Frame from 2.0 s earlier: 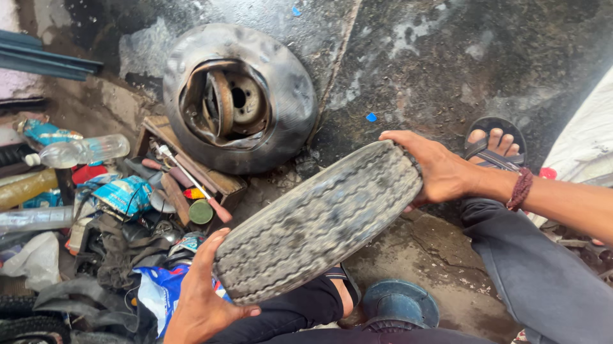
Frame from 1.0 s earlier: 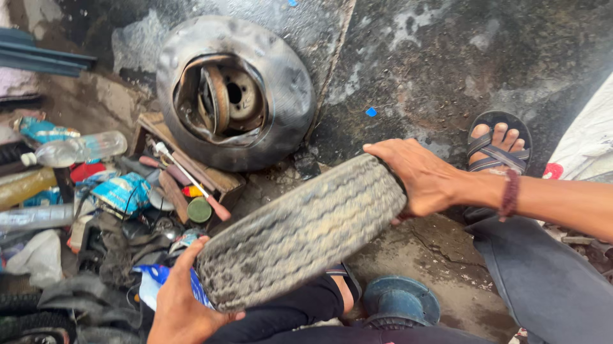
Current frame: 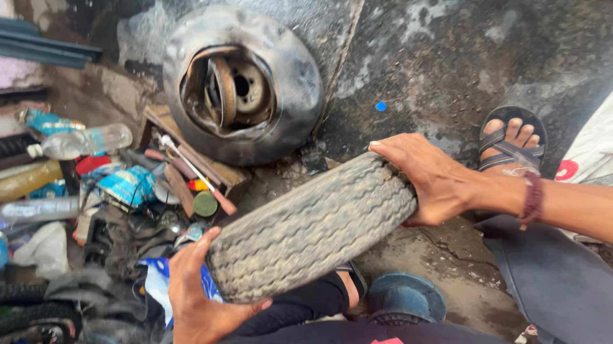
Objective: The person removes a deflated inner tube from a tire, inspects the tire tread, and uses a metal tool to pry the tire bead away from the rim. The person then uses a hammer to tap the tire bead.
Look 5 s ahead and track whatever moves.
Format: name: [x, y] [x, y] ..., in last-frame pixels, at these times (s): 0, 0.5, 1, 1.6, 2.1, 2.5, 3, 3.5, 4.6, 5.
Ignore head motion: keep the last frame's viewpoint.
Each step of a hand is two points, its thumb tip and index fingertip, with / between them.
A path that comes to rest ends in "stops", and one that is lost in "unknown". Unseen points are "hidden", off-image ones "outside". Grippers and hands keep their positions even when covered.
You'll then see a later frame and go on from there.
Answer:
small worn black tire: [312, 227] [326, 218] [313, 212] [343, 205] [300, 224] [295, 218] [330, 203] [313, 218] [296, 225] [296, 224]
left hand: [262, 298]/[206, 238] [274, 301]/[209, 220] [256, 299]/[210, 224] [277, 276]/[230, 213] [253, 298]/[200, 223] [244, 296]/[192, 226] [268, 268]/[233, 213] [255, 298]/[209, 223] [219, 277]/[189, 240] [215, 271]/[195, 236]
right hand: [395, 224]/[372, 145] [382, 265]/[345, 172] [405, 209]/[377, 111] [433, 209]/[402, 123] [405, 213]/[363, 153] [388, 210]/[360, 136] [417, 219]/[366, 131] [403, 226]/[363, 135] [394, 221]/[358, 146] [394, 212]/[362, 134]

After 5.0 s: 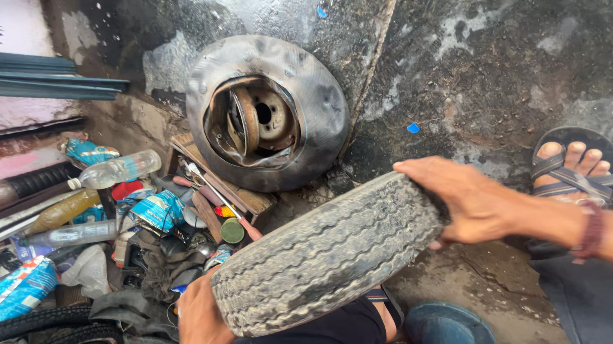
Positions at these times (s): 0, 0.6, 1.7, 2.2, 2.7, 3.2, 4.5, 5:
small worn black tire: [326, 256] [397, 231] [350, 257] [352, 259] [335, 270] [397, 247] [364, 266] [375, 262]
left hand: [244, 301]/[224, 266] [285, 300]/[262, 264] [235, 312]/[231, 281] [230, 292]/[232, 265] [212, 299]/[207, 270] [275, 302]/[259, 273] [254, 328]/[227, 278] [262, 330]/[243, 277]
right hand: [433, 246]/[395, 162] [516, 200]/[462, 114] [475, 233]/[417, 148] [471, 238]/[413, 150] [446, 259]/[403, 171] [524, 243]/[460, 135] [466, 240]/[444, 162] [484, 247]/[438, 157]

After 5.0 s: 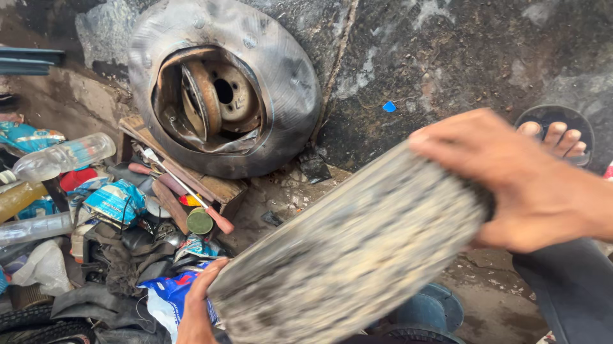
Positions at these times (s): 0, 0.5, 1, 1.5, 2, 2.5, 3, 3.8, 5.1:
small worn black tire: [350, 250] [324, 252] [373, 233] [380, 221] [348, 236] [346, 231] [375, 212] [386, 225] [368, 236]
left hand: [237, 321]/[213, 270] [202, 315]/[197, 281] [247, 301]/[222, 265] [227, 264]/[240, 241] [214, 262]/[225, 241] [214, 285]/[217, 264] [233, 296]/[240, 274] [230, 299]/[235, 274] [208, 277]/[227, 251]
right hand: [459, 234]/[416, 142] [417, 206]/[394, 142] [477, 189]/[447, 98] [473, 173]/[457, 90] [453, 213]/[429, 120] [458, 207]/[412, 109] [479, 164]/[420, 76] [490, 190]/[459, 101] [487, 197]/[449, 111]

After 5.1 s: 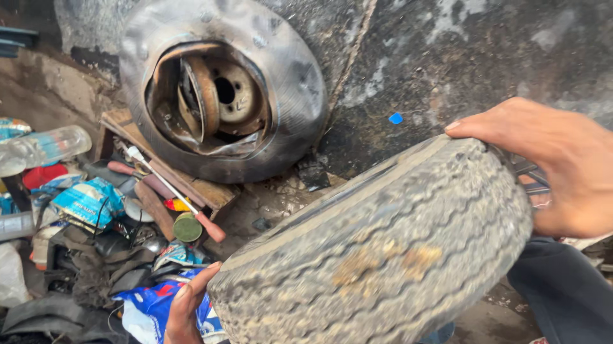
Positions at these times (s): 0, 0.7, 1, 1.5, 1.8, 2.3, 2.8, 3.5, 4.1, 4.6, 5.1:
small worn black tire: [372, 248] [312, 266] [323, 261] [346, 255] [350, 252] [314, 221] [468, 259] [381, 247] [316, 253] [305, 269] [306, 255]
left hand: [196, 289]/[216, 260] [181, 293]/[198, 271] [188, 270]/[211, 264] [228, 320]/[211, 283] [228, 329]/[208, 283] outside/[231, 298] [313, 321]/[248, 269] [267, 294]/[216, 239] [180, 310]/[180, 272] [178, 331]/[165, 288] outside/[168, 285]
right hand: [494, 214]/[462, 127] [431, 229]/[383, 146] [436, 237]/[402, 154] [448, 319]/[379, 209] [474, 247]/[420, 133] [431, 279]/[411, 217] [516, 274]/[416, 181] [540, 246]/[487, 125] [445, 239]/[394, 142] [426, 259]/[377, 168] [430, 335]/[397, 320]

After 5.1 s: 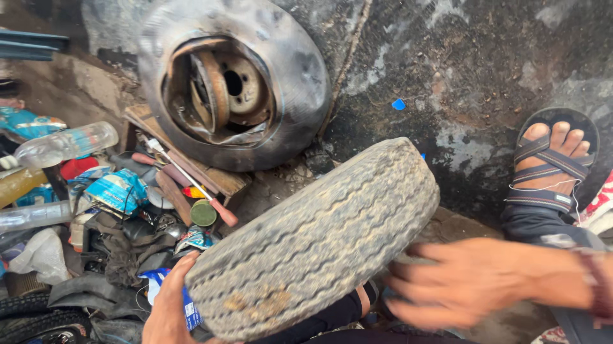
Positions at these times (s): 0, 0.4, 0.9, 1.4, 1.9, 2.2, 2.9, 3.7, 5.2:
small worn black tire: [314, 241] [323, 219] [337, 202] [353, 198] [354, 202] [356, 200] [342, 221] [363, 212] [334, 210]
left hand: [220, 326]/[186, 265] [257, 321]/[207, 240] [274, 311]/[224, 234] [294, 314]/[241, 233] [290, 319]/[238, 236] [296, 317]/[244, 225] [259, 240]/[251, 186] [327, 254]/[299, 155] [286, 205]/[252, 129]
right hand: [431, 315]/[397, 300] [321, 228]/[302, 208] [311, 213]/[292, 189] [314, 212]/[295, 187] [316, 213]/[297, 186] [315, 219]/[293, 190] [364, 193]/[300, 186] [412, 187]/[337, 138] [356, 170]/[276, 162]

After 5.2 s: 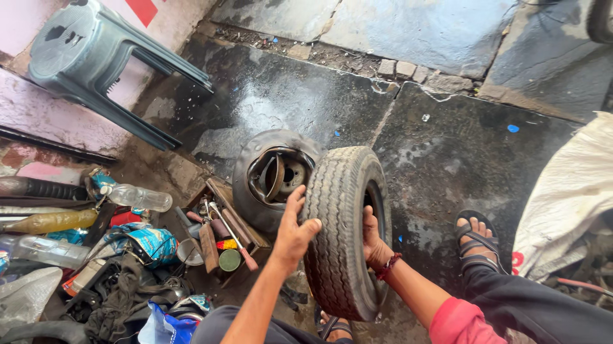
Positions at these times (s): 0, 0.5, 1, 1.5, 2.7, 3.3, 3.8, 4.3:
small worn black tire: [347, 232] [316, 222] [365, 233] [410, 184] [360, 220] [348, 219] [340, 211] [359, 210]
left hand: [319, 220]/[305, 184] [255, 192]/[260, 179] [333, 210]/[344, 163] [442, 122]/[427, 105] [326, 181]/[336, 148] [298, 192]/[296, 157] [294, 185]/[301, 154] [332, 177]/[338, 170]
right hand: [365, 193]/[318, 196] [318, 242]/[319, 231] [395, 169]/[391, 160] outside outside outside outside/[528, 341] outside

